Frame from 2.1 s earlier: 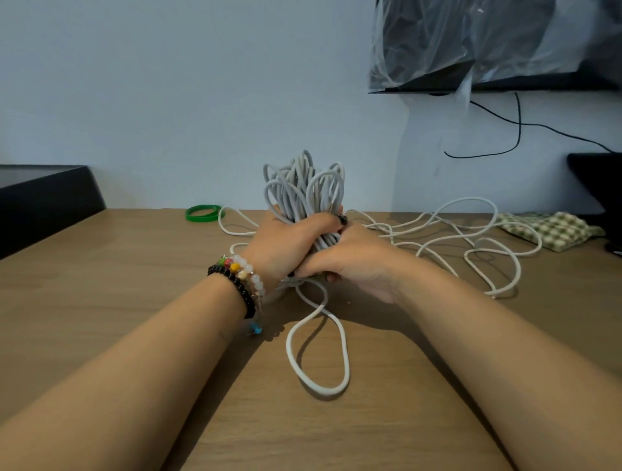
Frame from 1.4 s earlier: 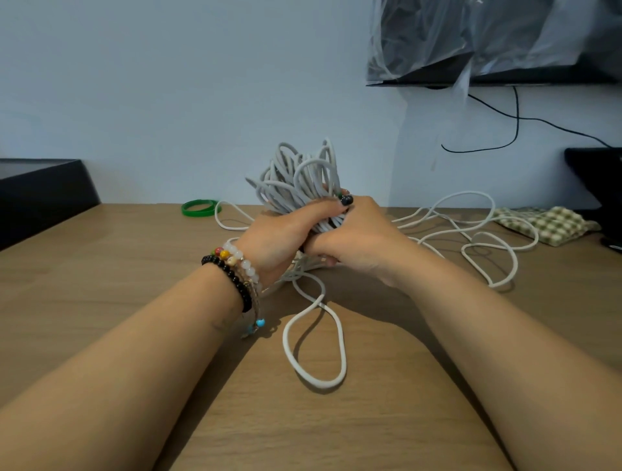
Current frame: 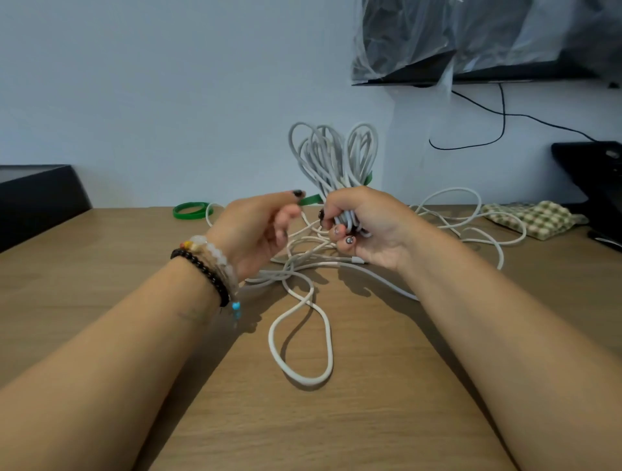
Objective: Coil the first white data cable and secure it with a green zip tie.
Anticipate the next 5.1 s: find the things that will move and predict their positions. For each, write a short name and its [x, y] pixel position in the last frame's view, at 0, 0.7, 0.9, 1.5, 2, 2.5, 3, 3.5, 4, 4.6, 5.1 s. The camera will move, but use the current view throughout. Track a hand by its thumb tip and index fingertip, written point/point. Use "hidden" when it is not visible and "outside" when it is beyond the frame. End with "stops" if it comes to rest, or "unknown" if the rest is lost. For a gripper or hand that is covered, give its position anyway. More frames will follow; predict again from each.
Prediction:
coiled white data cable: [336, 175] [323, 179] [326, 180] [318, 173] [297, 180] [296, 180] [304, 184] [313, 177] [316, 177] [321, 181] [313, 182]
green cable tie: [315, 199] [357, 183] [360, 182] [349, 189] [326, 194] [312, 193] [308, 186] [329, 173] [332, 173] [332, 182] [327, 182]
left hand: [296, 197]/[302, 197] [295, 194]/[300, 213] [301, 198]/[301, 198] [332, 204]/[335, 207] [318, 192]/[321, 207] [300, 197]/[303, 205] [296, 192]/[295, 201] [310, 181]/[307, 204] [310, 184]/[309, 208] [301, 210]/[316, 212] [305, 202]/[308, 211]
right hand: [325, 220]/[331, 214] [314, 229]/[315, 218] [319, 229]/[314, 215] [311, 216]/[317, 199] [309, 222]/[319, 205] [293, 226]/[291, 219] [312, 191]/[301, 192] [322, 183]/[319, 174] [326, 186]/[326, 166] [328, 190]/[333, 169] [319, 193]/[331, 167]

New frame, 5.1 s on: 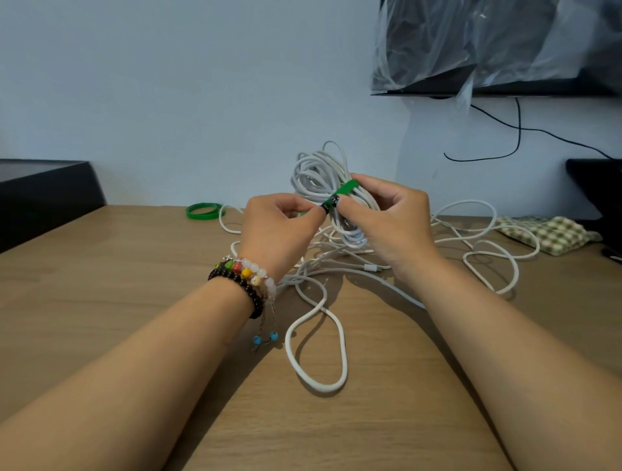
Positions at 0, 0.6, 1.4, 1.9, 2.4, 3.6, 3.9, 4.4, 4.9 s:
coiled white data cable: [330, 188] [338, 184] [340, 192] [342, 180] [347, 179] [335, 178] stops
green cable tie: [345, 189] [350, 187] [346, 199] [352, 188] [357, 182] [347, 191] [350, 188] stops
left hand: [322, 208]/[325, 217] [320, 210]/[333, 218] [330, 218]/[349, 218] [324, 216]/[335, 222] [333, 217]/[350, 215] [331, 222]/[349, 213] [327, 216]/[342, 218] [327, 213]/[342, 216] [322, 208]/[336, 215]
right hand: [336, 200]/[349, 174] [341, 197]/[357, 168] [351, 199]/[342, 197] [351, 190]/[357, 170] [353, 189]/[376, 171] [350, 188]/[350, 178] [350, 192]/[351, 177] [351, 191]/[356, 174] [347, 192]/[350, 173]

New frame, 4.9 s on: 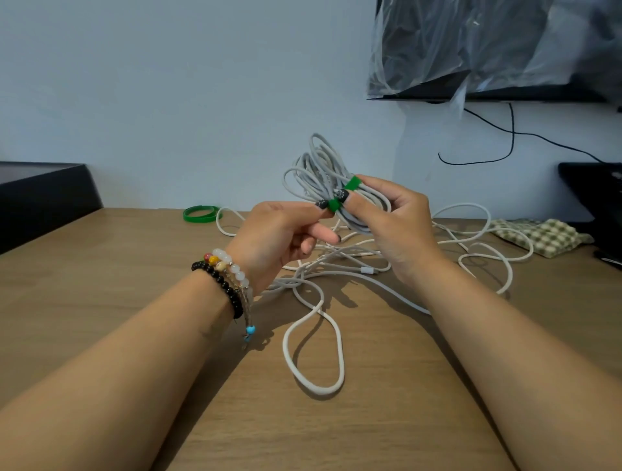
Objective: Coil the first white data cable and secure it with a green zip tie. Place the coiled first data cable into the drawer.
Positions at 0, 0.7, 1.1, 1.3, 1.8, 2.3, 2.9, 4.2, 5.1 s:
coiled white data cable: [330, 183] [313, 190] [309, 202] [309, 209] [331, 225] [352, 290] [322, 302] [324, 255] [323, 251]
green cable tie: [347, 189] [335, 189] [326, 201] [321, 208] [334, 223] [352, 289] [322, 305] [334, 259] [334, 255]
left hand: [319, 212]/[333, 218] [322, 198]/[315, 218] [314, 212]/[314, 225] [308, 220]/[312, 233] [311, 234]/[314, 252] [309, 314]/[285, 272] [312, 302]/[280, 255] [313, 281]/[295, 236] [301, 276]/[293, 243]
right hand: [344, 196]/[347, 177] [337, 198]/[326, 183] [333, 205]/[315, 202] [322, 232]/[308, 213] [326, 271]/[326, 229] [356, 338]/[361, 279] [324, 342]/[334, 275] [337, 271]/[340, 249] [331, 267]/[339, 247]

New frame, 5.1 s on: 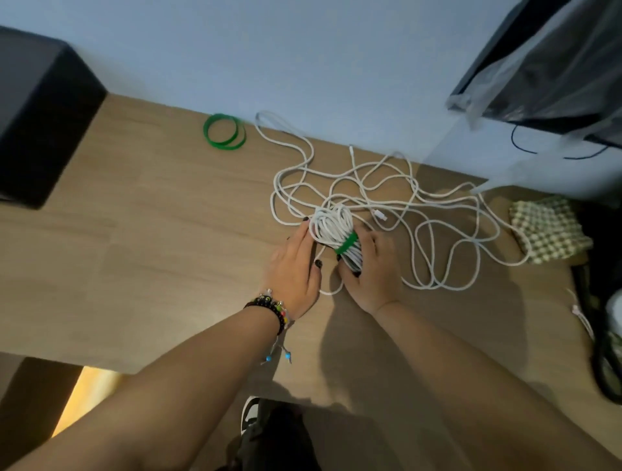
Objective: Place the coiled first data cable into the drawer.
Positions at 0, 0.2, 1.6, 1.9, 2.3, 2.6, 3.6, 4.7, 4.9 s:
coiled white data cable: [339, 236] [328, 226] outside outside outside outside outside outside outside
green cable tie: [347, 243] [338, 232] outside outside outside outside outside outside outside
left hand: [316, 265]/[314, 224] [300, 235]/[304, 205] outside outside outside outside outside outside outside
right hand: [341, 261]/[355, 229] [335, 247]/[346, 221] outside outside outside outside outside outside outside

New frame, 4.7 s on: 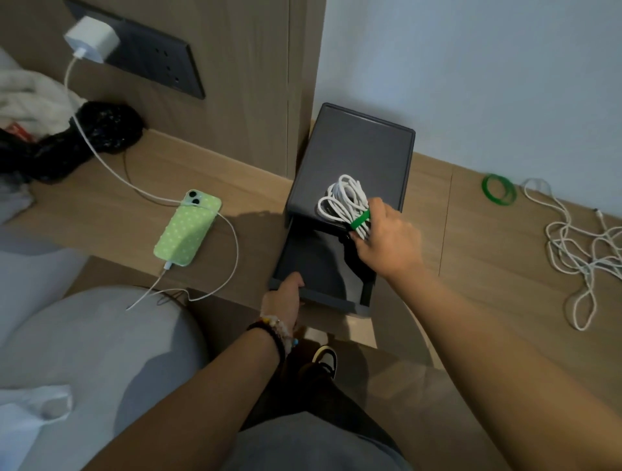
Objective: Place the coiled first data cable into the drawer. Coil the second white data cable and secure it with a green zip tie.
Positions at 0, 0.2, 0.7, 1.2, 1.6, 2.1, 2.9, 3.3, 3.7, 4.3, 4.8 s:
coiled white data cable: [347, 207] [350, 209] [338, 227] [316, 250] [316, 245] [337, 260] stops
green cable tie: [361, 220] [364, 222] [354, 241] [335, 264] [331, 256] [328, 261] [328, 261] [328, 261] hidden hidden hidden
black plastic drawer: [326, 268] [326, 268] [322, 280] [316, 284] [314, 288] [333, 272] stops
left hand: [306, 277]/[303, 293] [292, 271]/[248, 260] [277, 274]/[290, 235] [287, 260]/[295, 233] [286, 267]/[289, 236] [319, 232]/[328, 192] [520, 268]/[549, 246] outside outside outside outside
right hand: [354, 230]/[369, 209] [353, 232]/[365, 209] [339, 247]/[349, 220] [325, 271]/[332, 241] [326, 269]/[333, 239] [356, 261]/[369, 228] [537, 302]/[580, 276] outside outside outside outside

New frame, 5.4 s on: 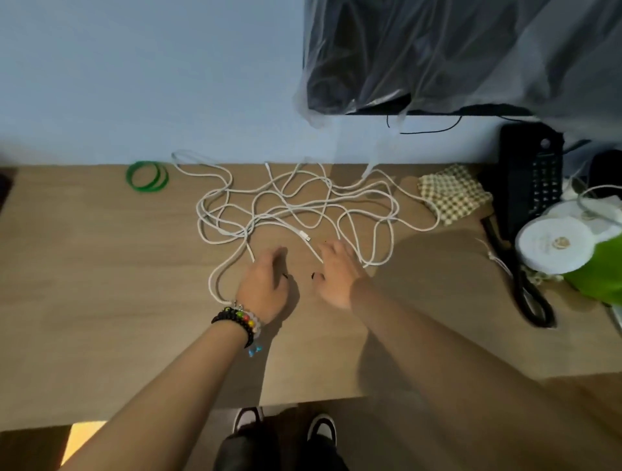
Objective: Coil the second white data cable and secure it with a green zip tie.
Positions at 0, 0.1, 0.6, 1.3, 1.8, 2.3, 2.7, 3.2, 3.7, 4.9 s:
loose white data cable: [296, 209] [296, 209] [300, 208] [292, 212] [297, 255] [294, 287] [284, 284] [286, 280] [312, 237] [342, 241]
left hand: [281, 279]/[282, 248] [288, 272]/[287, 248] [276, 251]/[272, 232] [274, 249]/[269, 242] [259, 319]/[260, 319] [272, 363]/[281, 363] [241, 359]/[248, 356] [266, 343]/[274, 360] [267, 282]/[263, 312] [226, 231]/[242, 234]
right hand: [316, 271]/[320, 245] [312, 259]/[316, 237] [302, 240]/[304, 235] [299, 250]/[290, 258] [315, 303]/[306, 303] [309, 346]/[312, 342] [295, 355]/[297, 345] [297, 342]/[287, 326] [320, 262]/[303, 248] [284, 254]/[277, 274]

